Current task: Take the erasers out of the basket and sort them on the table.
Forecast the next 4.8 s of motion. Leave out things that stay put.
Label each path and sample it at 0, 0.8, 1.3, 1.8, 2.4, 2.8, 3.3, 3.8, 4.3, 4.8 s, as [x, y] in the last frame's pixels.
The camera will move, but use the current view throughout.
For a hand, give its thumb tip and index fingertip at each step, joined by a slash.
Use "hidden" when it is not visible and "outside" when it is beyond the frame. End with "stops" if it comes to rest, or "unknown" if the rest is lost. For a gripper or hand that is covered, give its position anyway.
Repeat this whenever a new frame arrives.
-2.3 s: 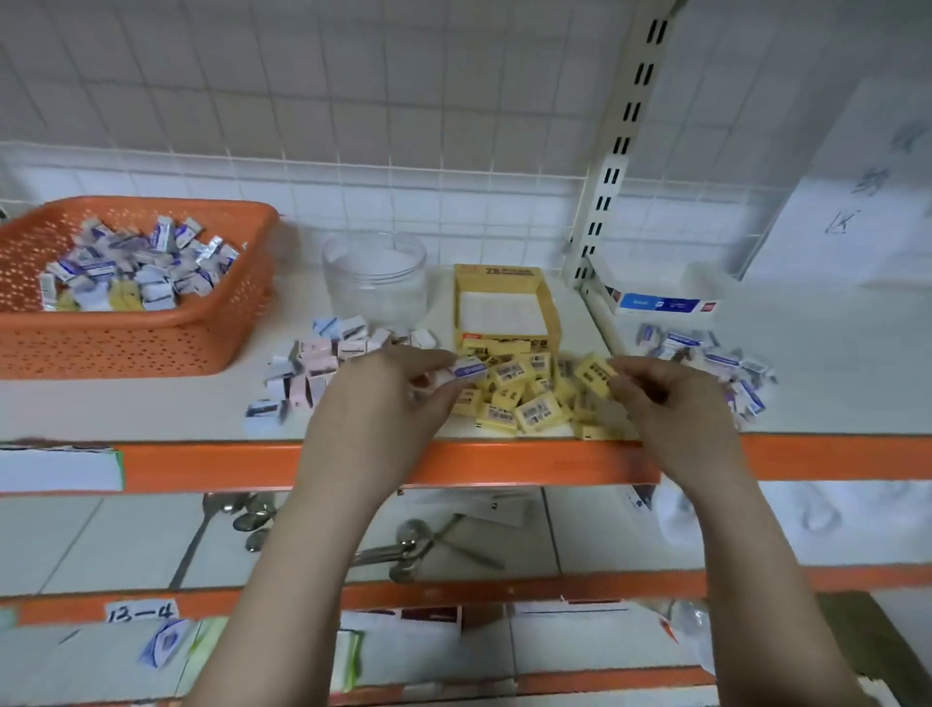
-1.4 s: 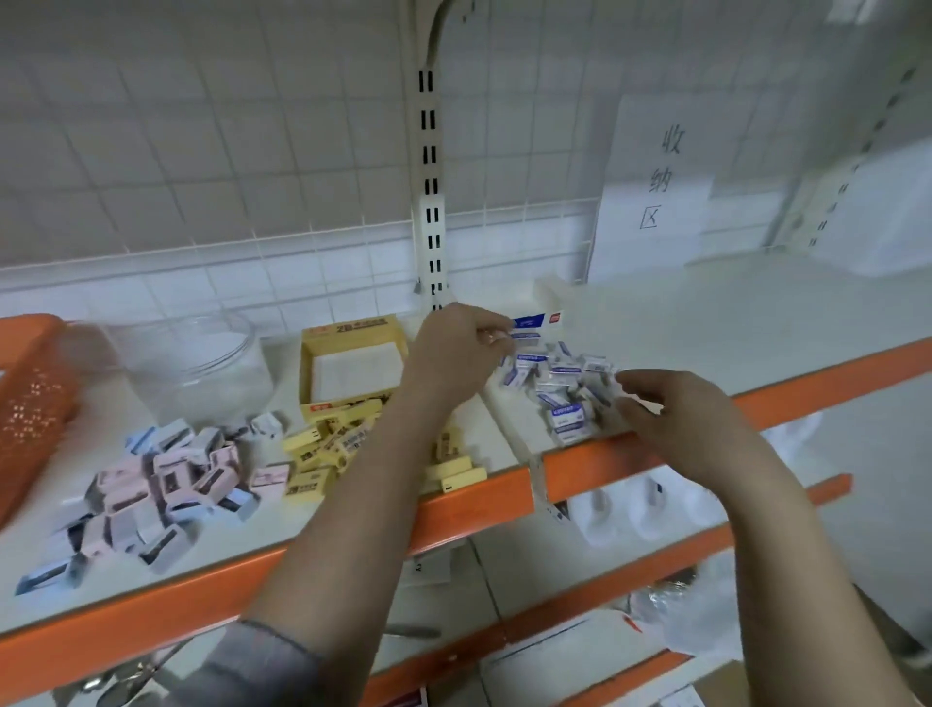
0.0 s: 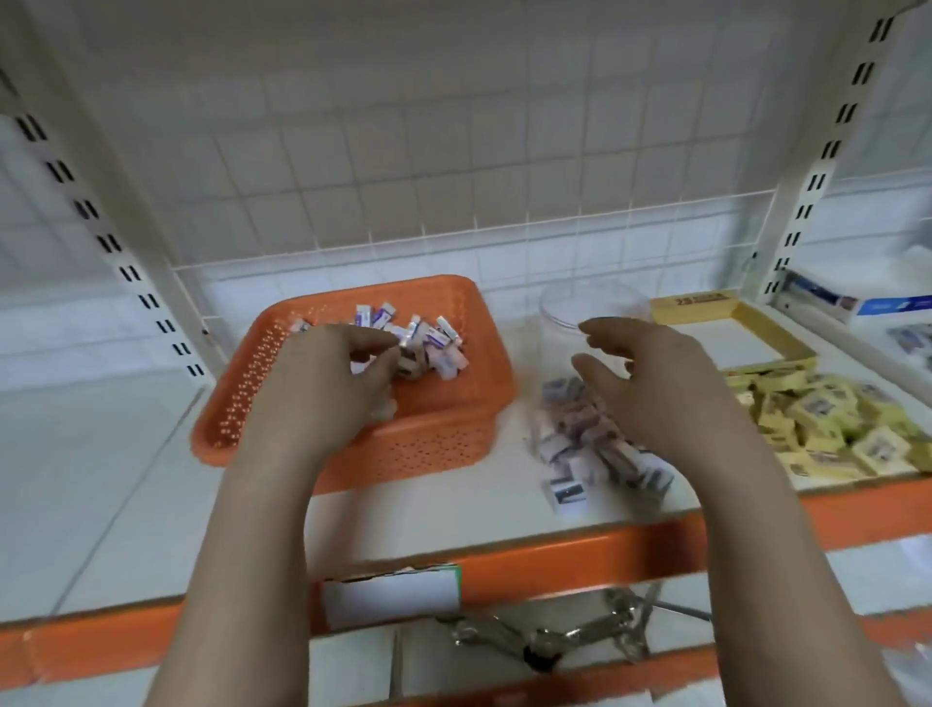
yellow eraser: hidden hidden hidden [456, 317] [486, 346] [528, 343] [856, 360] [843, 371] hidden hidden
white eraser with blue label: hidden hidden hidden hidden [391, 380] [403, 323] [624, 333] [786, 385] [865, 325] outside
left hand: [396, 347]/[406, 339] [234, 367]/[252, 351] [243, 374]/[261, 360] [352, 372]/[375, 348] [382, 394]/[405, 370] [410, 339]/[426, 294] [648, 345]/[637, 291] [802, 405]/[811, 347] [888, 328]/[879, 294] outside
right hand: [574, 351]/[574, 313] [343, 404]/[365, 381] [358, 402]/[347, 368] [440, 341]/[449, 309] [482, 360]/[476, 320] [525, 361]/[525, 351] [856, 372]/[860, 365] [854, 356]/[851, 351] outside outside

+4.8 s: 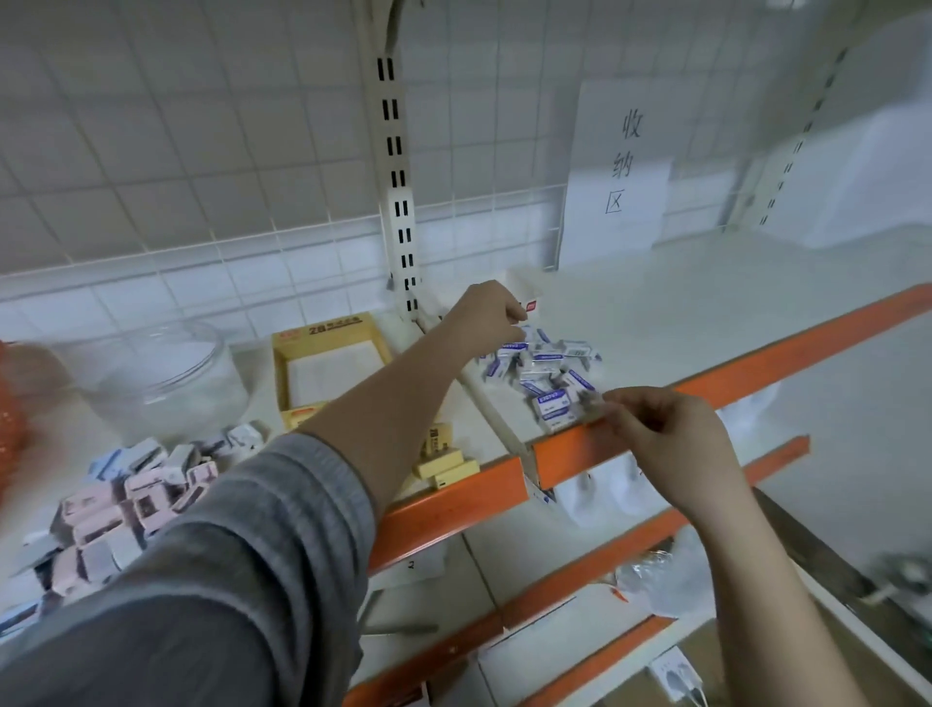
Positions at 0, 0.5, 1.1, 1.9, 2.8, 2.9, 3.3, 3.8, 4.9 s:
white eraser with blue label: hidden hidden hidden hidden outside outside outside outside [607, 350]
white eraser with blue label: hidden hidden hidden hidden hidden hidden hidden outside [387, 394]
left hand: [520, 334]/[519, 316] [464, 332]/[466, 317] [373, 378]/[382, 366] outside outside outside outside outside [402, 389]/[388, 386]
right hand: [611, 404]/[592, 405] [577, 331]/[558, 320] [528, 337]/[514, 332] [96, 471]/[99, 438] outside outside outside outside [604, 358]/[609, 367]

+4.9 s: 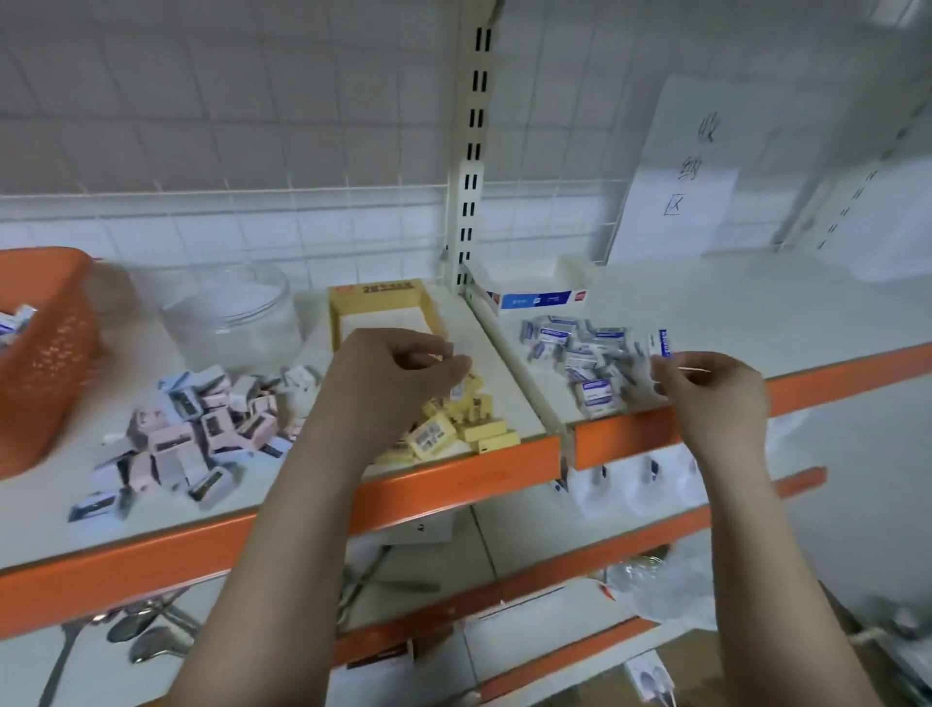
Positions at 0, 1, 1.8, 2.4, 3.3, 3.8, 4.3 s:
white eraser with blue label: [660, 347] [655, 376] hidden hidden hidden hidden hidden
white eraser with blue label: [456, 354] [578, 322] hidden hidden hidden hidden hidden
left hand: [470, 352]/[459, 347] [580, 314]/[574, 304] outside outside outside outside outside
right hand: [656, 355]/[657, 364] [679, 388]/[667, 389] [219, 389]/[247, 350] outside outside outside outside

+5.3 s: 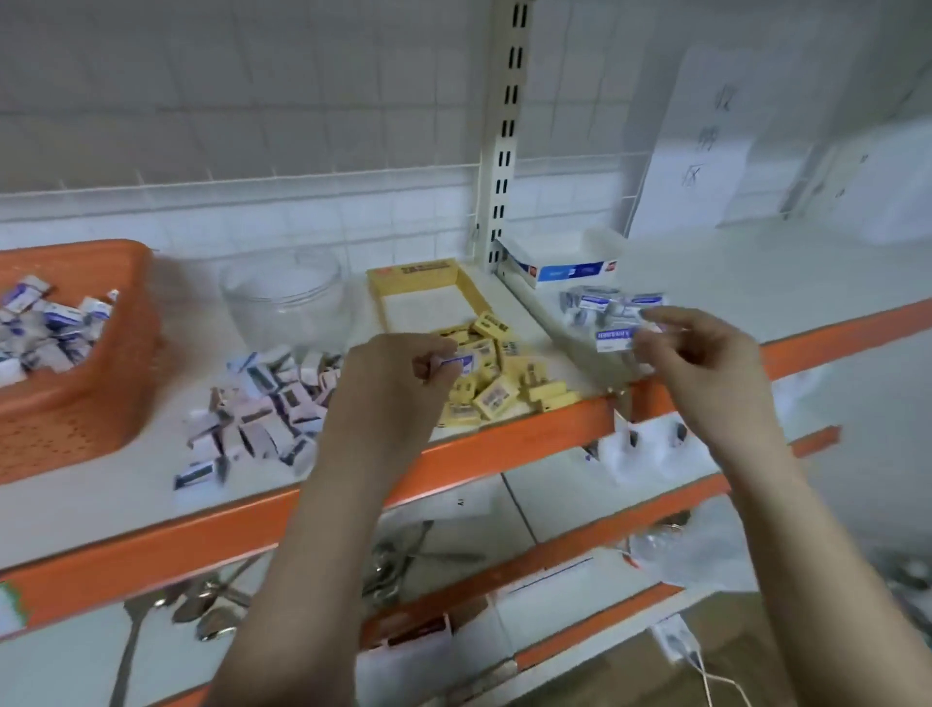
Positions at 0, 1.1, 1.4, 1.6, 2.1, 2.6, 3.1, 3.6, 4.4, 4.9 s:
white eraser with blue label: [456, 361] [631, 284] [634, 291] hidden hidden hidden hidden hidden hidden hidden
left hand: [454, 352]/[458, 333] [618, 272]/[625, 271] [597, 262]/[616, 267] [522, 228]/[530, 231] [9, 337]/[28, 317] outside outside outside outside outside
right hand: [638, 330]/[635, 315] [690, 363]/[672, 359] [693, 364]/[673, 352] [640, 334]/[623, 314] [234, 334]/[224, 284] outside outside/[12, 327] outside outside/[8, 315] outside

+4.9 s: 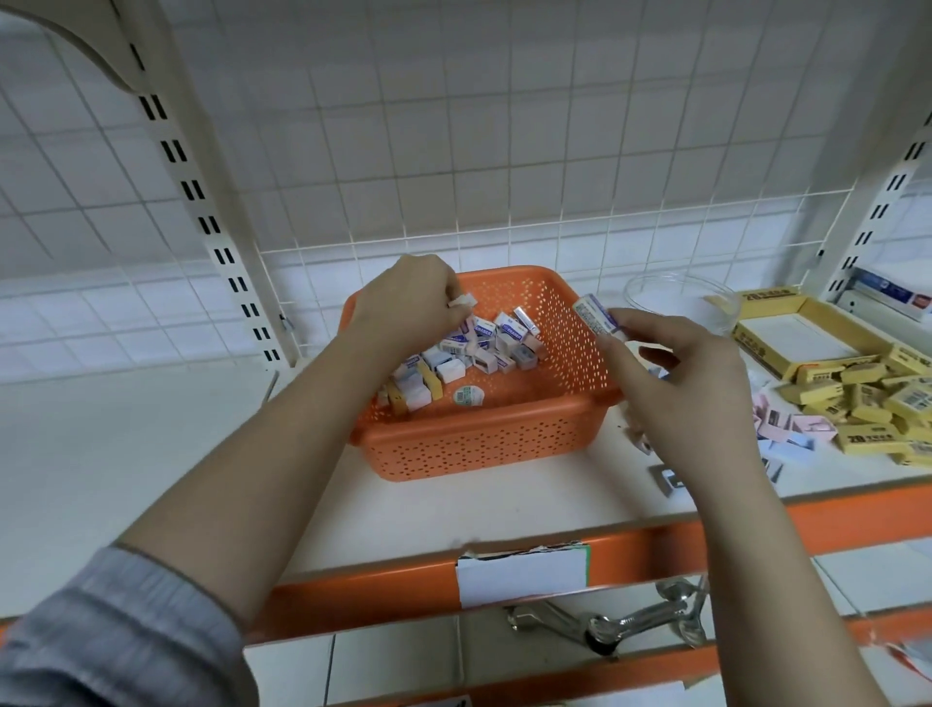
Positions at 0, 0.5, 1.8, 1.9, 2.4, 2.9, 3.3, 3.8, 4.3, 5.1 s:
white eraser with blue label: [597, 318] [814, 321] hidden hidden hidden hidden hidden hidden hidden hidden
white eraser with blue label: [462, 302] [632, 330] outside outside hidden hidden hidden hidden hidden hidden
white eraser with blue label: hidden hidden hidden hidden hidden [460, 308] [460, 308] [476, 301] [500, 289] [561, 329]
left hand: [470, 297]/[457, 300] [628, 316]/[621, 318] outside outside outside [486, 342]/[498, 330] [400, 350]/[411, 331] [389, 380]/[404, 367] [378, 318]/[381, 321] [395, 298]/[411, 281]
right hand: [604, 331]/[597, 310] [812, 340]/[813, 298] outside outside outside [616, 332]/[609, 291] [481, 298]/[471, 284] [474, 291]/[460, 291] [507, 303]/[511, 298] [556, 342]/[567, 338]

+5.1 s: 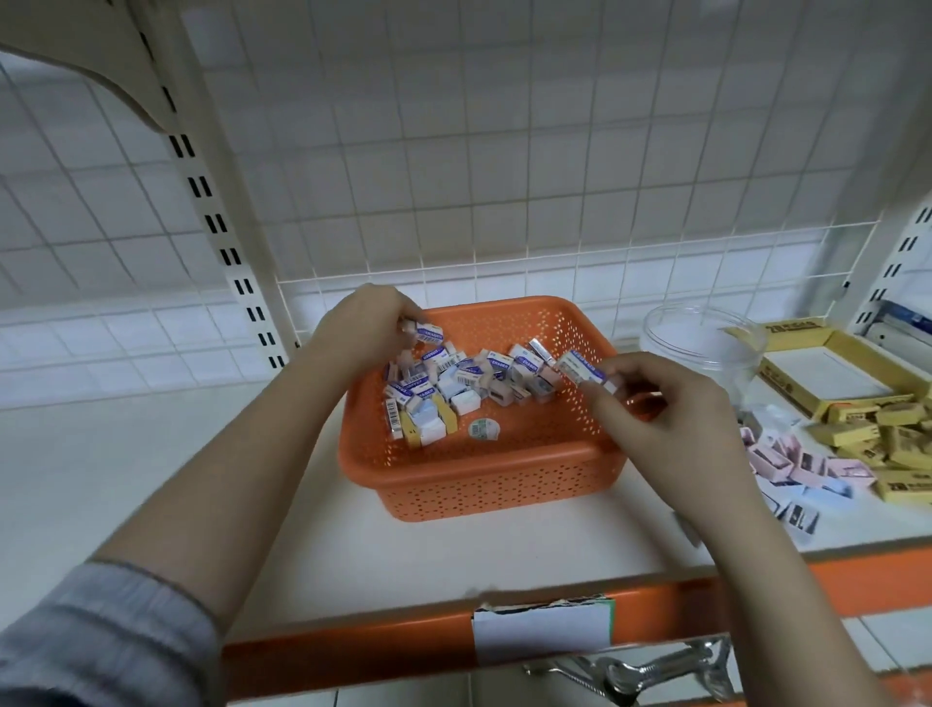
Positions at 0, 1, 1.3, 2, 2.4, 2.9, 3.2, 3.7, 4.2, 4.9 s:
white eraser with blue label: [584, 370] outside outside hidden hidden hidden hidden hidden hidden hidden
white eraser with blue label: [424, 332] outside outside outside hidden hidden hidden hidden hidden hidden
left hand: [411, 329]/[427, 312] outside outside outside outside [718, 364]/[710, 349] [525, 359]/[540, 349] [410, 365]/[418, 354] [392, 370]/[403, 360] [413, 361]/[419, 343]
right hand: [578, 383]/[590, 379] outside outside outside outside outside [707, 419]/[710, 368] [495, 348]/[489, 320] [477, 379]/[479, 360] [548, 368]/[556, 358]

